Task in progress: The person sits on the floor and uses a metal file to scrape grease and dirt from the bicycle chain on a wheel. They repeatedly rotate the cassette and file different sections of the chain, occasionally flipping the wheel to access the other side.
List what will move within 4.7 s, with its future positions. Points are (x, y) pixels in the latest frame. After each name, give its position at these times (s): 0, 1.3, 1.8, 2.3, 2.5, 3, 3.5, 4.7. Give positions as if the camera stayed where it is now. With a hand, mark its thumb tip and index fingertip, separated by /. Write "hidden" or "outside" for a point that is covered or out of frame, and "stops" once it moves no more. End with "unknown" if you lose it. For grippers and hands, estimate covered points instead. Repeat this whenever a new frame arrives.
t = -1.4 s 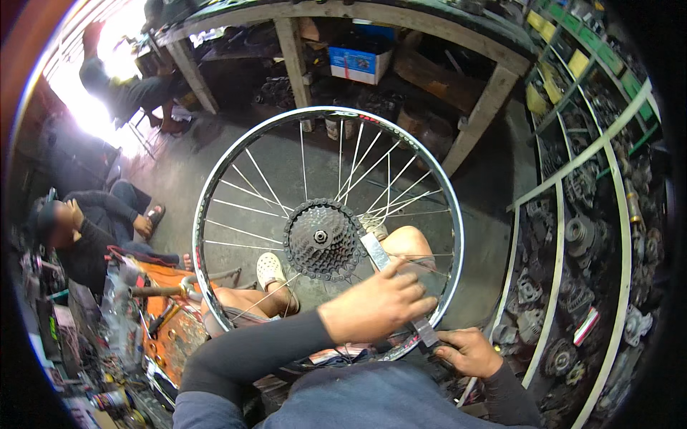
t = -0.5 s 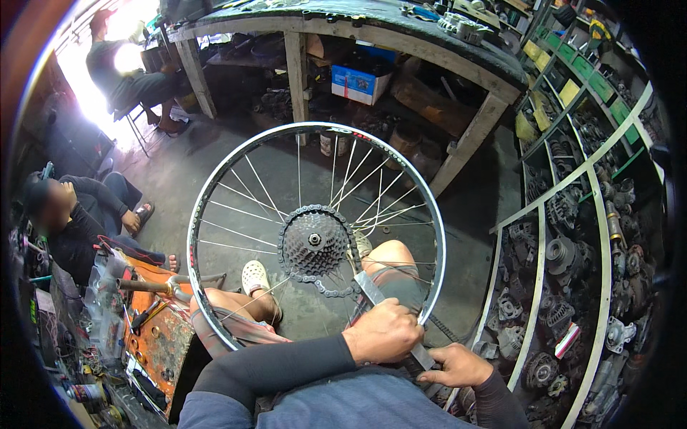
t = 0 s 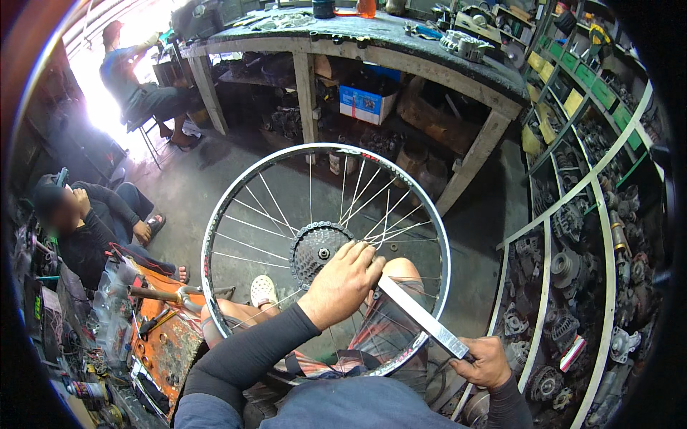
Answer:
bicycle wheel with cassette: (324, 260) (314, 292) (314, 292) (314, 292) (314, 292) (314, 292) (289, 271) (291, 272)
flat metal bar tool with chain (chain whip): (406, 304) (431, 248) (397, 265) (384, 281) (380, 276) (426, 242) (373, 263) (365, 254)
left hand: (368, 281)/(386, 256) (357, 167)/(347, 159) (358, 199)/(345, 192) (331, 207)/(319, 205) (330, 206)/(322, 192) (343, 158)/(337, 139) (295, 244)/(283, 239) (282, 236)/(275, 231)
right hand: (448, 364)/(450, 343) (469, 285)/(471, 280) (427, 302)/(434, 289) (413, 309)/(419, 291) (409, 308)/(416, 290) (486, 290)/(481, 271) (452, 252)/(445, 253) (442, 238)/(436, 245)

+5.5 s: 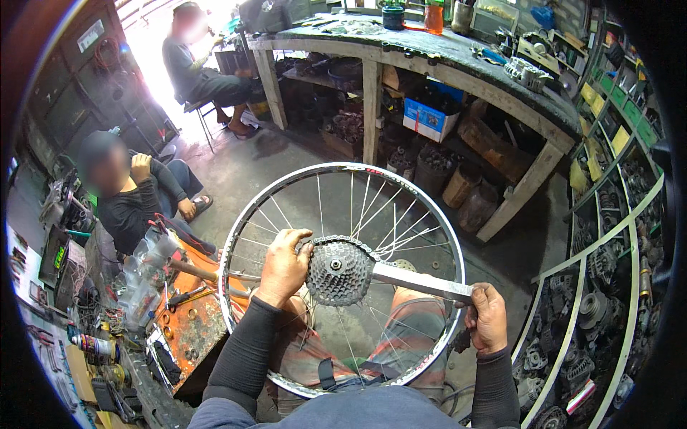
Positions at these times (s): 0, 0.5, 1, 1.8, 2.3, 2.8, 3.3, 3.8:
flat metal bar tool with chain (chain whip): (404, 279) (409, 282) (409, 287) (421, 276) (426, 299) (418, 293) (410, 305) (406, 311)
left hand: (311, 244)/(309, 234) (318, 243)/(317, 234) (305, 264)/(303, 251) (358, 310)/(365, 285) (393, 324)/(419, 287) (448, 299)/(447, 297) (437, 322)/(435, 316) (436, 324)/(434, 318)
right hand: (476, 287)/(469, 290) (479, 294)/(474, 296) (479, 298)/(473, 300) (487, 279)/(486, 276) (463, 330)/(471, 324) (488, 306)/(498, 294) (479, 345)/(488, 336) (463, 365)/(471, 342)

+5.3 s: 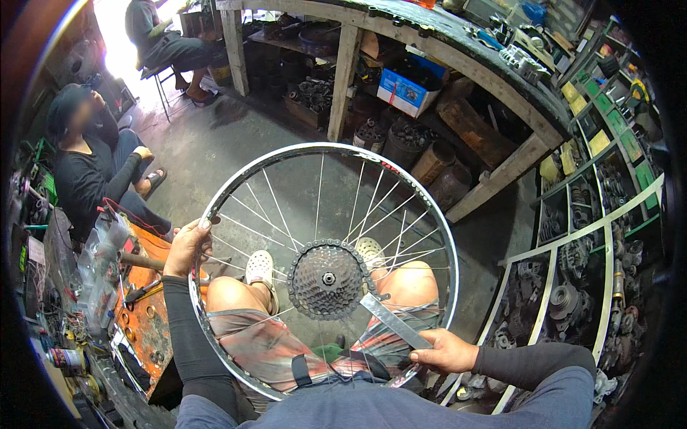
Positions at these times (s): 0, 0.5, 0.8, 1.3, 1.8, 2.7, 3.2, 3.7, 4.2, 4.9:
bicycle wheel with cassette: (327, 277) (325, 281) (328, 282) (325, 279) (346, 248) (335, 279) (327, 273) (323, 271) stops
flat metal bar tool with chain (chain whip): (386, 316) (385, 320) (388, 319) (388, 312) (411, 260) (394, 270) (392, 261) (389, 259) (384, 262) (390, 244)
left hand: (206, 222)/(217, 222) (208, 223)/(217, 223) (210, 222)/(220, 223) (209, 225)/(218, 226) (213, 232)/(221, 232) (328, 311)/(339, 252) (332, 307)/(351, 291) (340, 312)/(345, 307) (278, 278)/(273, 250) (296, 291)/(275, 262)
right hand: (408, 355)/(404, 352) (405, 359)/(405, 357) (406, 358)/(407, 356) (409, 352)/(415, 347) (441, 294)/(442, 278) (426, 284)/(440, 272) (432, 260)/(436, 253) (432, 251)/(432, 247) (429, 263)/(427, 252) (439, 229)/(436, 224)

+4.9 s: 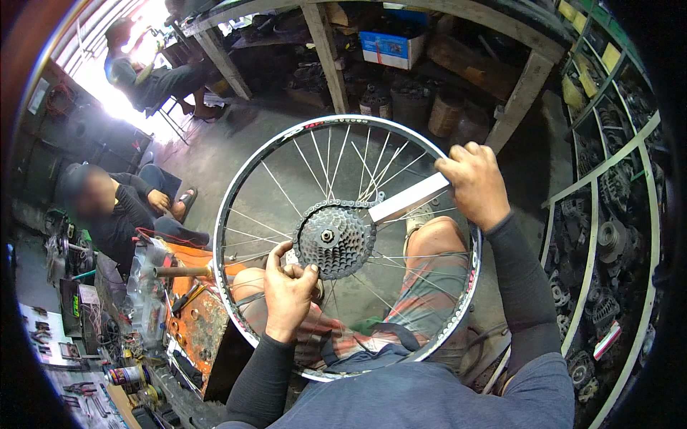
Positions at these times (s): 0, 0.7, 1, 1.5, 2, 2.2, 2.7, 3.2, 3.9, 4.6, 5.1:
bicycle wheel with cassette: (340, 242) (344, 242) (345, 243) (348, 246) (344, 242) (348, 249) (347, 257) (345, 258) (341, 258) stops
flat metal bar tool with chain (chain whip): (399, 203) (401, 200) (405, 220) (406, 224) (406, 230) (408, 238) (407, 248) (404, 248) (398, 248) stops
left hand: (313, 268)/(290, 244) (359, 262)/(368, 200) (361, 263)/(371, 204) (368, 247)/(370, 196) (286, 157)/(270, 153) (282, 155)/(266, 163) (282, 157)/(266, 166) (281, 159)/(264, 167) (273, 160)/(257, 170) (276, 157)/(258, 168) (271, 161)/(254, 171)
right hand: (449, 175)/(444, 172) (445, 173)/(442, 171) (460, 220)/(460, 215) (454, 248)/(463, 225) (441, 253)/(461, 238) (438, 259)/(462, 249) (437, 271)/(462, 264) (436, 271)/(462, 266) (431, 276)/(459, 269) stops

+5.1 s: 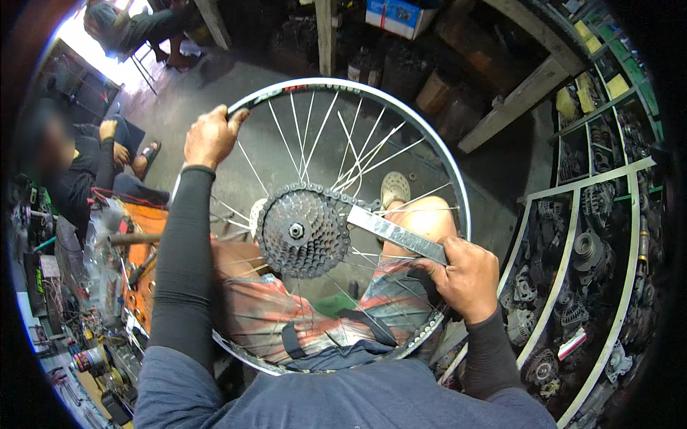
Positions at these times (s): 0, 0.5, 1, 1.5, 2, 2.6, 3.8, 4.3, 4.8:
bicycle wheel with cassette: (311, 228) (323, 216) (311, 227) (313, 227) (320, 207) (306, 208) (303, 226) (315, 217) (319, 213)
flat metal bar tool with chain (chain whip): (382, 228) (391, 227) (374, 232) (371, 233) (391, 203) (384, 184) (481, 228) (452, 261) hidden
left hand: (246, 110)/(226, 120) (330, 82)/(325, 46) (411, 128)/(371, 103) (410, 122)/(377, 98) (328, 110)/(320, 91) (264, 179)/(262, 164) (310, 249)/(305, 217) (314, 245)/(285, 174) (314, 242)/(289, 174)
right hand: (413, 261)/(446, 259) (419, 260)/(445, 258) (402, 268)/(433, 262) (406, 271)/(434, 262) (425, 233)/(449, 226) (425, 201)/(436, 184) (485, 248)/(495, 242) (446, 276)/(455, 281) (403, 299)/(411, 297)

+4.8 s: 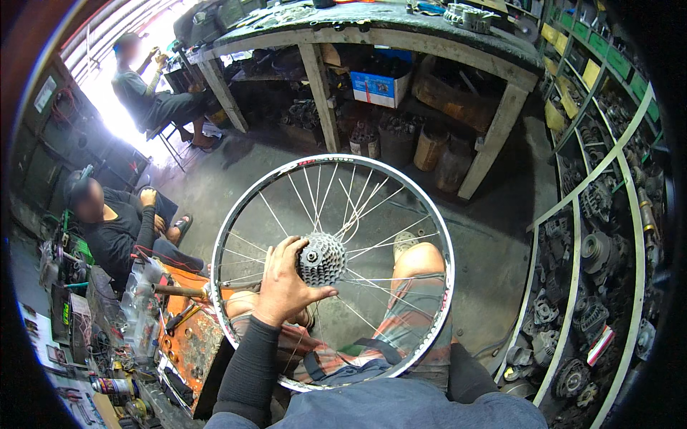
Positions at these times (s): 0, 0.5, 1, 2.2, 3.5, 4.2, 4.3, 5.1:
right hand: (430, 347)/(439, 345) (474, 268)/(483, 257) (384, 247)/(381, 219) (346, 287)/(342, 242) (345, 284)/(341, 245) (346, 290)/(341, 244) (346, 290)/(341, 244) (343, 295)/(333, 243)

